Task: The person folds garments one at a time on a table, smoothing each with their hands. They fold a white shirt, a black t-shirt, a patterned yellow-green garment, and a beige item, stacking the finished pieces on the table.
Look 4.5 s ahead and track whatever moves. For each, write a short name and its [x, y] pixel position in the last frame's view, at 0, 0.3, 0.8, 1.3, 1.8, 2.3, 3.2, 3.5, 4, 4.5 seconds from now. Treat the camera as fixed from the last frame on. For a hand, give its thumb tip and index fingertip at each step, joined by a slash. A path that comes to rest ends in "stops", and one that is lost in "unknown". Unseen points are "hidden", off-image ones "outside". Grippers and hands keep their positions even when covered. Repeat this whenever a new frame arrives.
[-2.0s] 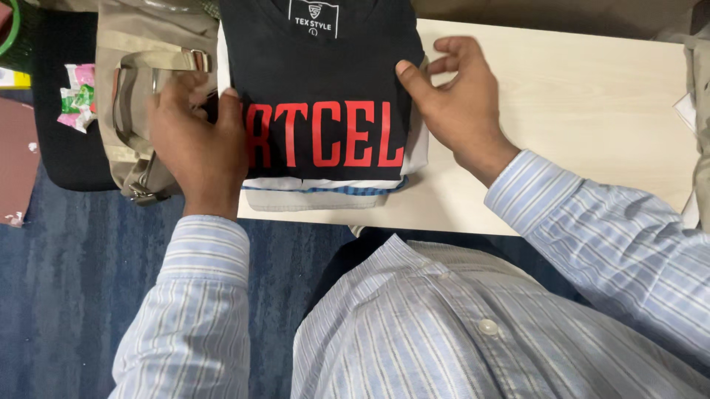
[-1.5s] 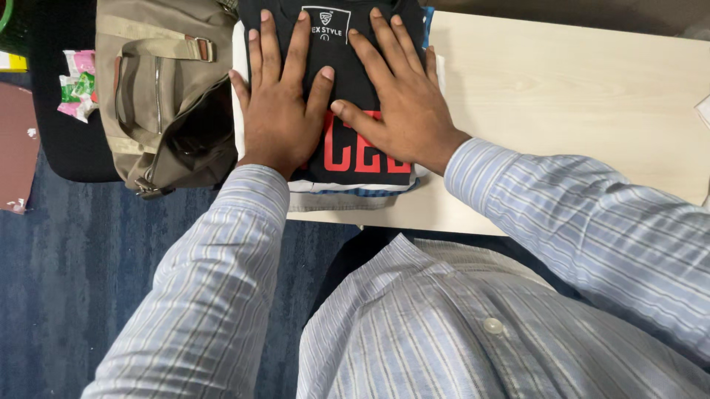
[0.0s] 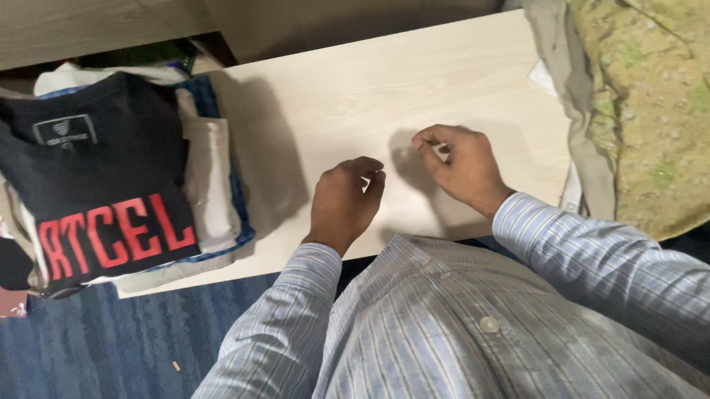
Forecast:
yellow-green floral garment: [655, 111] [678, 112] [667, 97] [441, 162] [360, 196] [368, 222] [443, 282] [510, 338] [480, 306] [542, 269]
left hand: [379, 176]/[380, 169] [434, 184]/[430, 176] [480, 175]/[464, 157] [371, 140]/[379, 140] [317, 180]/[310, 174] [341, 221]/[333, 208] [407, 234]/[421, 218] [488, 285]/[508, 275] [369, 312]/[371, 296] [394, 274]/[374, 253]
right hand: [422, 147]/[419, 142] [557, 115]/[576, 87] [585, 113]/[588, 116] [444, 131]/[440, 139] [408, 207]/[424, 168] [418, 242]/[425, 236] [456, 215]/[452, 210] [478, 245]/[450, 216] [501, 257]/[492, 233] [606, 131]/[604, 123]

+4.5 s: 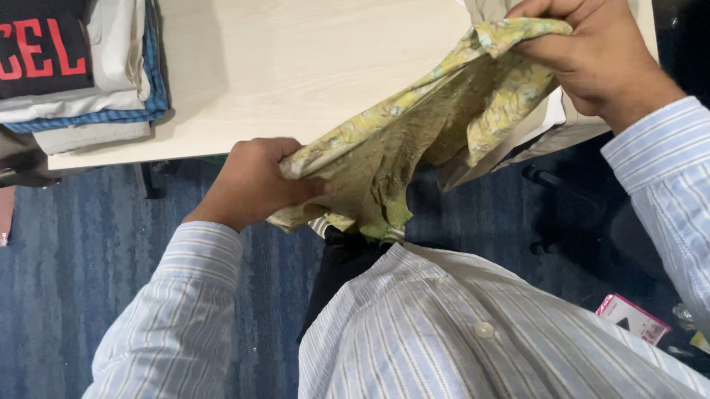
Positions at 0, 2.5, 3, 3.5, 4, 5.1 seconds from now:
yellow-green floral garment: [405, 127] [329, 66] [331, 86] [326, 70] [334, 81] [344, 106]
left hand: [314, 186]/[299, 167] outside [290, 159]/[276, 118] [254, 108]/[239, 72] [255, 158]/[224, 147] [249, 170]/[191, 164]
right hand: [509, 38]/[506, 28] outside [427, 137]/[436, 113] [502, 53]/[502, 42] [463, 124]/[475, 110] [428, 191]/[433, 200]

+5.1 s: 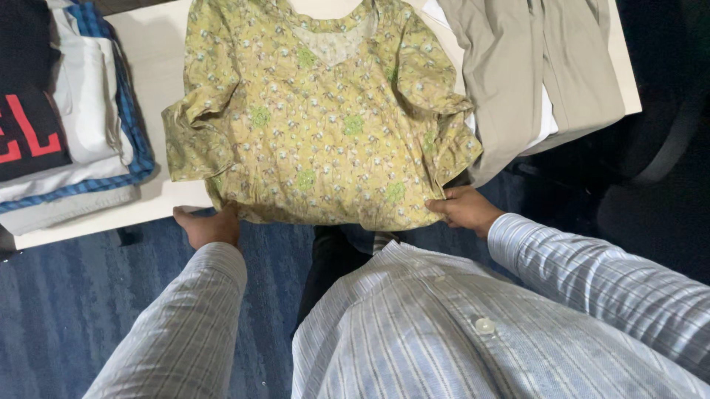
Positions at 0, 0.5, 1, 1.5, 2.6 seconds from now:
yellow-green floral garment: [327, 127] [360, 199] [369, 262] [348, 220] [354, 240]
left hand: [236, 205]/[172, 207] [307, 294]/[297, 285] [295, 259]/[296, 258] [226, 251]/[235, 248] [223, 265]/[219, 251]
right hand: [422, 201]/[427, 208] [469, 259]/[484, 252] [446, 226]/[442, 223] [453, 203]/[446, 199] [475, 200]/[470, 183]

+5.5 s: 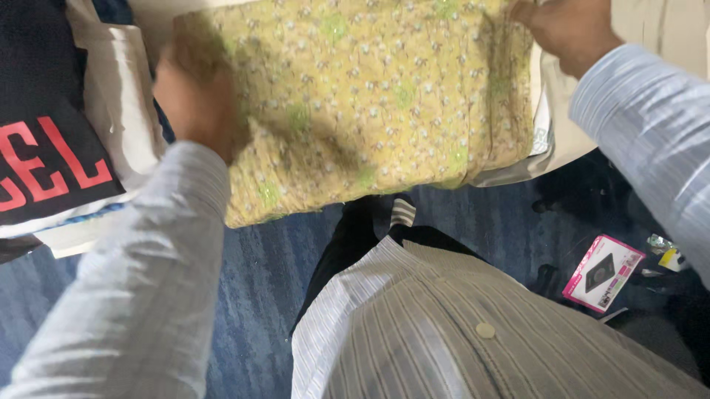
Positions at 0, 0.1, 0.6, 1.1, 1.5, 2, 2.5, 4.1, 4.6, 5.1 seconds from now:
yellow-green floral garment: [366, 105] [361, 106] [353, 107] [364, 143] [398, 208] [400, 169] [411, 256] outside [363, 70] [356, 105]
left hand: [215, 42]/[198, 22] [255, 111]/[216, 82] [275, 161]/[201, 180] [282, 204]/[278, 202] [312, 261]/[297, 271] [290, 228]/[279, 218] [306, 282]/[274, 252] [152, 22]/outside [310, 161]/[290, 123] [306, 179]/[284, 149]
right hand: outside [495, 44]/[533, 12] [463, 133]/[508, 113] [460, 167]/[467, 170] [472, 216]/[468, 216] [513, 158]/[493, 138] [504, 211]/[500, 182] unknown

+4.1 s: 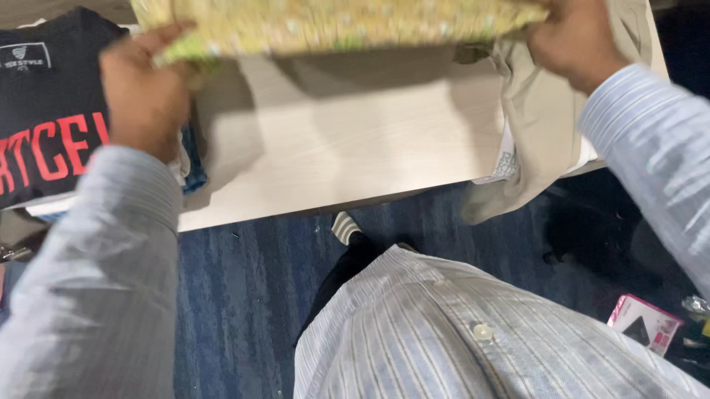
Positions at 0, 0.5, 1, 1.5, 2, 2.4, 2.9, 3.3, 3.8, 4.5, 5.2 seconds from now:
yellow-green floral garment: [349, 24] [362, 115] [355, 143] [351, 146] [336, 154] [339, 141] [321, 139] [326, 147] [325, 151] [357, 152] [363, 150]
left hand: [192, 65]/[181, 23] [313, 192]/[297, 158] [307, 206]/[290, 180] [359, 211]/[340, 170] [393, 198]/[386, 161] [389, 190]/[377, 158] [325, 148]/[338, 159] [353, 152]/[343, 152] [387, 167]/[406, 154] [275, 190]/[280, 176] [272, 186]/[251, 182]

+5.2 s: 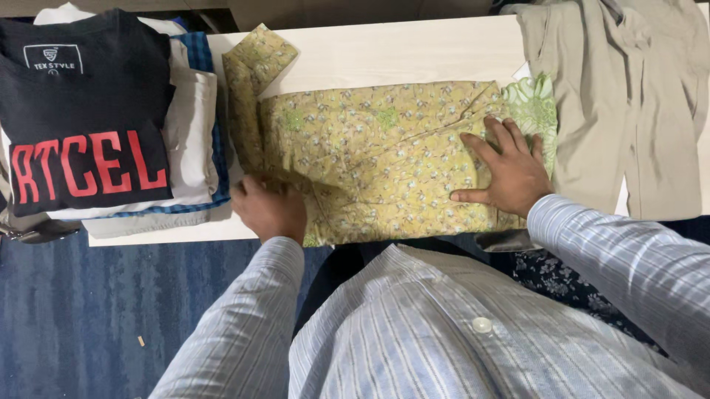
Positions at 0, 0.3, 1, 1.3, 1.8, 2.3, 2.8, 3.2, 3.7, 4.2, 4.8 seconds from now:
yellow-green floral garment: [383, 161] [391, 163] [387, 163] [395, 161] [394, 160] [394, 160] [396, 161] [401, 159] [397, 162] [398, 162] [416, 155]
left hand: [287, 187]/[266, 181] [266, 132]/[263, 151] [249, 88]/[268, 90] [298, 100]/[271, 69] [345, 186]/[336, 159] [362, 215]/[360, 192] [346, 184]/[347, 170] [353, 204]/[350, 191] [298, 195]/[253, 181] [299, 196]/[276, 208] [294, 184]/[260, 159]
right hand: [452, 195]/[465, 135] [418, 206]/[411, 160] [423, 211]/[416, 168] [420, 210]/[411, 167] [440, 139]/[433, 151] [437, 134]/[434, 139] [445, 116]/[448, 104] [492, 136]/[501, 127] [507, 159]/[537, 143] [497, 174]/[527, 171] [528, 150]/[553, 124]

